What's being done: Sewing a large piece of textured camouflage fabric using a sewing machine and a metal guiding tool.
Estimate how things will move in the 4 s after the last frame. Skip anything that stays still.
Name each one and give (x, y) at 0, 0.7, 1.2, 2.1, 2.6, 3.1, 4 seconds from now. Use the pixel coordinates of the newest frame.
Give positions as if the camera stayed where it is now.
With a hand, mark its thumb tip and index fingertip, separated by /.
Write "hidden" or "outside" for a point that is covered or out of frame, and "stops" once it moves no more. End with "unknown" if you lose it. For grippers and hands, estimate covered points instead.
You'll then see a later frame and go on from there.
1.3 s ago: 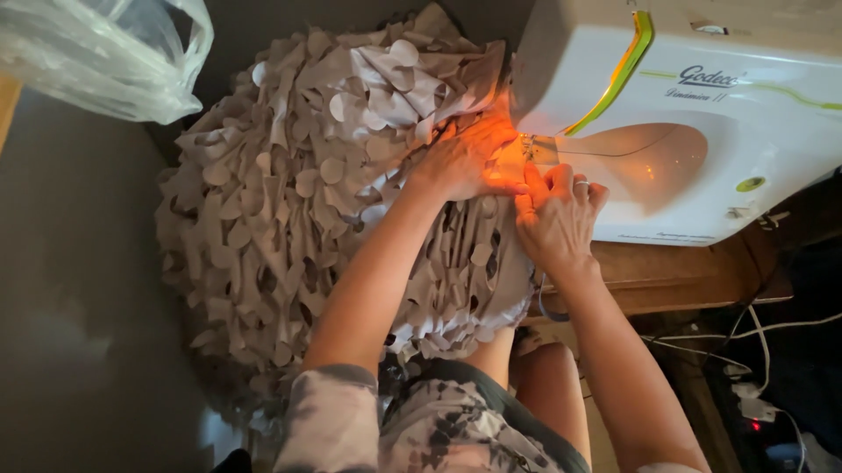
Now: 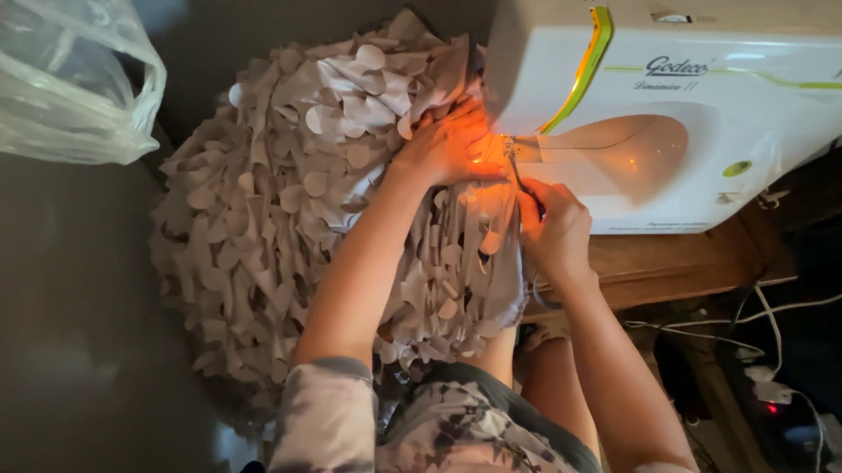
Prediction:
beige leaf-cut camouflage fabric: (335, 213) (349, 216) (349, 220) (355, 228) stops
dark gray binding strip: (533, 204) (524, 227) (528, 234) (532, 251) (535, 250) (525, 245) (524, 236)
left hand: (510, 177)/(488, 131) (502, 227)/(501, 205) (498, 263)/(467, 261) (458, 254)/(448, 265) (518, 264)/(531, 239) (510, 261)/(522, 249) (535, 289)/(526, 266)
right hand: (523, 197)/(526, 184) (519, 220)/(533, 206) (531, 239)/(537, 230) (520, 269)/(525, 269) (528, 271)/(528, 269) (517, 234)/(529, 228) (520, 241)/(531, 226)

